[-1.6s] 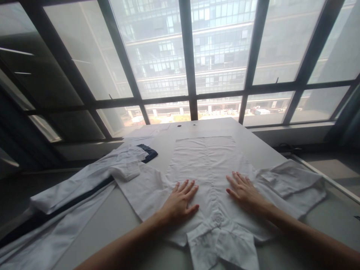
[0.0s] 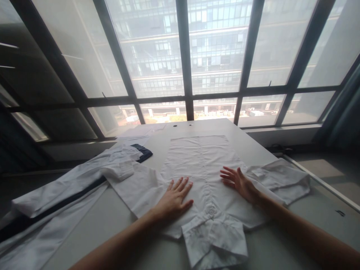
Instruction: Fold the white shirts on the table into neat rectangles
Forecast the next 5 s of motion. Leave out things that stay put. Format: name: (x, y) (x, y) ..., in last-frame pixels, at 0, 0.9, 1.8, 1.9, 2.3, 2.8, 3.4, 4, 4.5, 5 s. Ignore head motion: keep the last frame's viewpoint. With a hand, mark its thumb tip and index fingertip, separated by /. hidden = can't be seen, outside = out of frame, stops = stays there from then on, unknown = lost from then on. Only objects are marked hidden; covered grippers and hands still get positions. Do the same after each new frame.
right hand: (238, 168)/(223, 168) (235, 166)/(231, 168) (226, 174)/(223, 175) (225, 175)/(222, 175) (227, 183)/(222, 173) (236, 175)/(233, 170) (258, 179)/(261, 180) (246, 167)/(249, 174) (233, 180)/(227, 180) (261, 158)/(255, 160)

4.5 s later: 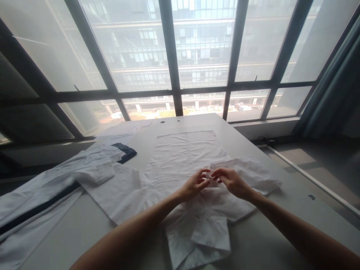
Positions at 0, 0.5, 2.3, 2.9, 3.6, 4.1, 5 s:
left hand: (211, 180)/(212, 171) (195, 172)/(198, 169) (150, 139)/(152, 139) (163, 136)/(159, 136) (159, 136)/(158, 134) (160, 149)/(160, 148) (176, 155)/(176, 150)
right hand: (218, 176)/(212, 177) (245, 152)/(240, 154) (234, 161)/(227, 157) (231, 166)/(228, 160) (229, 184)/(226, 171) (226, 174)/(227, 164) (234, 171)/(229, 162)

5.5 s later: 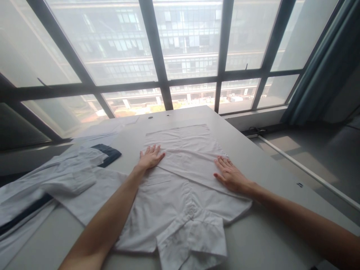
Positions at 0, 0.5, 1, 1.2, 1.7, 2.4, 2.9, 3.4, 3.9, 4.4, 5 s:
left hand: (164, 153)/(160, 146) (194, 171)/(196, 160) unknown
right hand: (215, 174)/(215, 160) (214, 174)/(215, 160) (225, 157)/(222, 154) (225, 155)/(210, 164) (230, 153)/(221, 160) (236, 149)/(224, 153) (231, 152)/(218, 156) (233, 151)/(221, 155) (241, 149)/(227, 150) (228, 155)/(225, 156) (226, 186)/(218, 180)

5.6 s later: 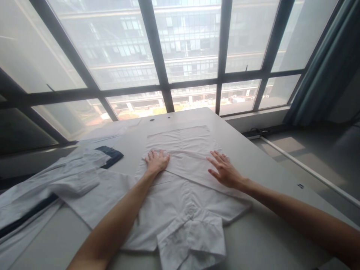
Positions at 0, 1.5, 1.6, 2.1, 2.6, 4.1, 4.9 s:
right hand: (210, 170)/(207, 159) (214, 170)/(211, 161) (214, 170)/(210, 161) (214, 168)/(213, 158) (213, 168)/(210, 154) (240, 145)/(231, 144) (235, 145)/(225, 145)

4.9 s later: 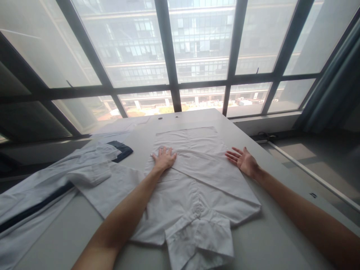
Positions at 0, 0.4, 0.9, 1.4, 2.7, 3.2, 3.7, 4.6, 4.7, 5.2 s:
right hand: (244, 147)/(232, 147) (249, 147)/(238, 148) (234, 151)/(226, 155) (239, 149)/(233, 150) (250, 146)/(241, 145) (245, 145)/(228, 149) (252, 145)/(239, 145) (223, 169)/(217, 162) (223, 169)/(217, 162) (225, 169)/(220, 162)

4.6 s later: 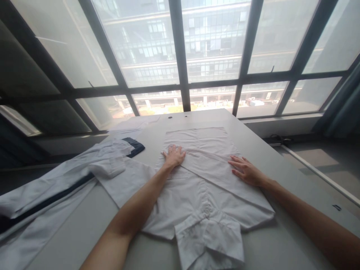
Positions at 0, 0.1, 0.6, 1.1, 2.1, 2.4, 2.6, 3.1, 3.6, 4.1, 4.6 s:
left hand: (185, 152)/(181, 147) (186, 149)/(183, 145) (125, 159)/(126, 149) (106, 177)/(105, 166) (152, 176)/(147, 180) (163, 182)/(159, 183) (168, 188)/(168, 185) (174, 201)/(182, 191) (161, 191)/(166, 181) (143, 168)/(147, 169) (151, 177)/(155, 173)
right hand: (232, 171)/(226, 163) (232, 171)/(227, 163) (235, 171)/(230, 163) (200, 166)/(197, 163) (191, 176)/(187, 176) (186, 182)/(180, 179) (182, 187)/(175, 177) (181, 187)/(180, 186) (208, 146)/(206, 148) (218, 145)/(217, 148) (198, 171)/(194, 166)

